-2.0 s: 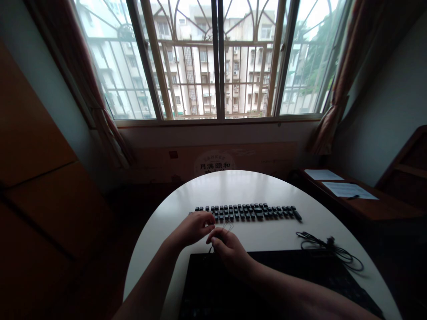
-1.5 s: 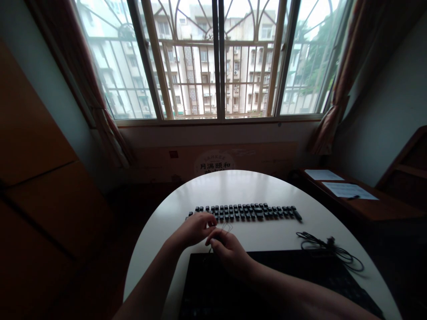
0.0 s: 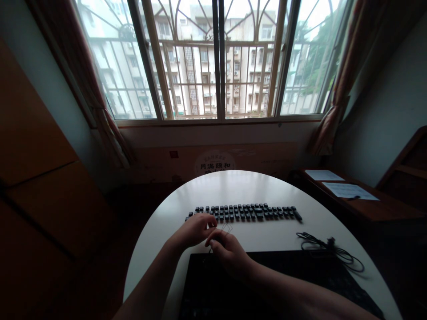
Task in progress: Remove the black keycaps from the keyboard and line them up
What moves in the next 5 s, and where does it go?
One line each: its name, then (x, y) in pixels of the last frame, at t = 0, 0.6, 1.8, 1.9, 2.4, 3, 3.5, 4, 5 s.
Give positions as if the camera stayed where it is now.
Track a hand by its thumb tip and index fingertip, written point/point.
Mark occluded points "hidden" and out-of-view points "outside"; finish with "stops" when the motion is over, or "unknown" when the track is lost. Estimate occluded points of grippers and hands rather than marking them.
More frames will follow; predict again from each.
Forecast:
wire keycap puller: (217, 240) (217, 240) (219, 241) (220, 239) (223, 236) (226, 236) (226, 237) stops
black keycap: hidden hidden hidden hidden hidden (195, 214) (194, 217) (197, 226) (197, 233)
left hand: (215, 231)/(217, 231) (215, 231)/(216, 231) (210, 223)/(215, 222) (209, 222)/(214, 220) (195, 216)/(199, 212) (195, 217)/(197, 213) (194, 221)/(196, 218) (196, 231)/(203, 228) (194, 236)/(201, 232)
right hand: (211, 243)/(208, 247) (212, 243)/(209, 247) (215, 229)/(215, 234) (217, 227)/(217, 231) (221, 225)/(221, 229) (223, 228)/(224, 229) (224, 228)/(224, 229) (223, 228)/(223, 230) (220, 229)/(220, 232)

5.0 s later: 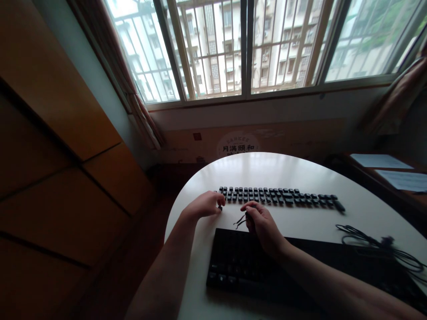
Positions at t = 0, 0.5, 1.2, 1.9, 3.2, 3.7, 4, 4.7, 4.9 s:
left hand: (218, 210)/(224, 207) (217, 209)/(221, 205) (217, 209)/(220, 204) (217, 205)/(221, 202) (220, 210)/(225, 208) (218, 205)/(221, 203) (219, 207)/(222, 203) (209, 198)/(212, 195) (207, 201)/(210, 198)

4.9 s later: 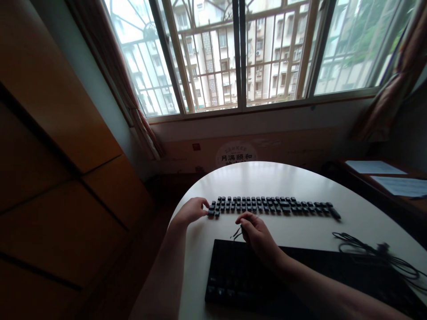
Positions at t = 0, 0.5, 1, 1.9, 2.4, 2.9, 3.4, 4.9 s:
wire keycap puller: (243, 228) (243, 228) (242, 228) (242, 228) (241, 229) (242, 228) (241, 229) (235, 247)
left hand: (206, 212)/(209, 209) (209, 216)/(213, 212) (209, 216)/(212, 212) (215, 217)/(219, 214) (214, 217)/(218, 213) (217, 209)/(218, 209) (227, 201)/(225, 206) (247, 231)/(243, 231)
right hand: (239, 221)/(239, 224) (239, 221)/(239, 224) (239, 221)/(238, 224) (238, 221)/(237, 225) (237, 222)/(237, 225) (237, 222)/(237, 225) (237, 222)/(237, 226) (227, 254)/(234, 258)

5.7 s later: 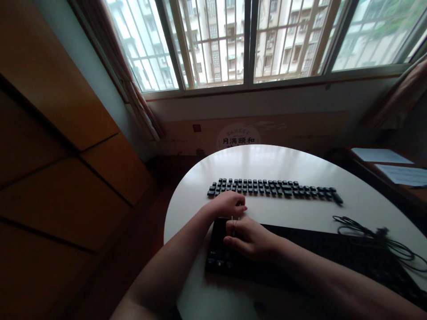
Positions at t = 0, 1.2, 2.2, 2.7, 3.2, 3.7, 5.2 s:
wire keycap puller: (233, 232) (247, 215) (253, 199) (254, 197) (254, 196) (252, 197) (247, 201)
black keycap: hidden hidden (245, 194) (243, 191) (239, 188) (229, 182) hidden
left hand: (246, 210)/(242, 210) (242, 209)/(240, 210) (246, 193)/(241, 202) (243, 191)/(244, 194) (237, 190)/(242, 191) (229, 188)/(231, 184) (232, 179)/(231, 187)
right hand: (225, 241)/(233, 243) (237, 214)/(240, 223) (251, 188)/(249, 194) (251, 188)/(249, 193) (251, 189)/(250, 192) (249, 189)/(249, 194) (244, 193)/(245, 200)

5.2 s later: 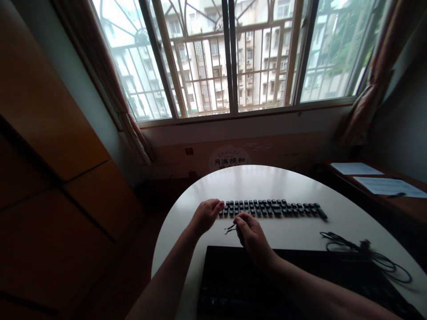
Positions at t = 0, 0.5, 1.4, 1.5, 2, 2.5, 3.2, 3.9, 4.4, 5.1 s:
wire keycap puller: (239, 225) (237, 227) (232, 236) (231, 237) (232, 239) (232, 239) (231, 242) (229, 247) stops
left hand: (223, 203)/(223, 211) (225, 205)/(223, 214) (229, 215)/(228, 216) (230, 217)/(229, 217) (231, 218)/(230, 218) (232, 219)/(230, 219) (233, 222)/(232, 222) (235, 225)/(234, 225) stops
right hand: (235, 217)/(236, 224) (233, 219)/(235, 226) (225, 234)/(226, 239) (225, 236)/(225, 242) (224, 240)/(223, 245) (223, 241)/(223, 247) (223, 245)/(222, 249) (220, 251)/(218, 253) (220, 253)/(218, 257) (220, 254)/(219, 258)

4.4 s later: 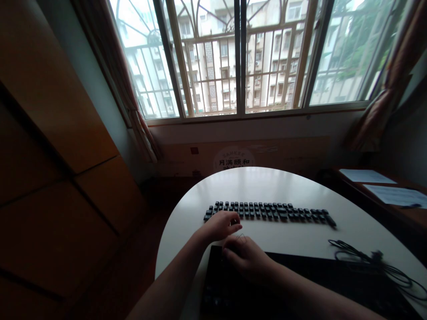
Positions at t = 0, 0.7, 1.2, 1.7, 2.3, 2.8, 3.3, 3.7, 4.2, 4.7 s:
wire keycap puller: (234, 249) (234, 250) (239, 242) (248, 230) (253, 232) (254, 233) (252, 233) stops
black keycap: hidden hidden hidden hidden hidden hidden hidden (209, 202) (221, 223) (221, 228)
left hand: (241, 228)/(240, 228) (241, 228)/(240, 227) (233, 206)/(233, 214) (234, 207)/(228, 209) (224, 201)/(221, 205) (215, 196)/(216, 205) (219, 202)/(219, 201) (216, 204)/(214, 201) (219, 228)/(224, 224) (219, 230)/(222, 224)
right hand: (225, 253)/(224, 256) (226, 254)/(224, 258) (228, 240)/(228, 249) (255, 213)/(245, 228) (255, 212)/(250, 233) (255, 211)/(252, 232) (253, 213)/(250, 232) (250, 214)/(248, 233) (249, 216)/(247, 235) (248, 217)/(248, 237)

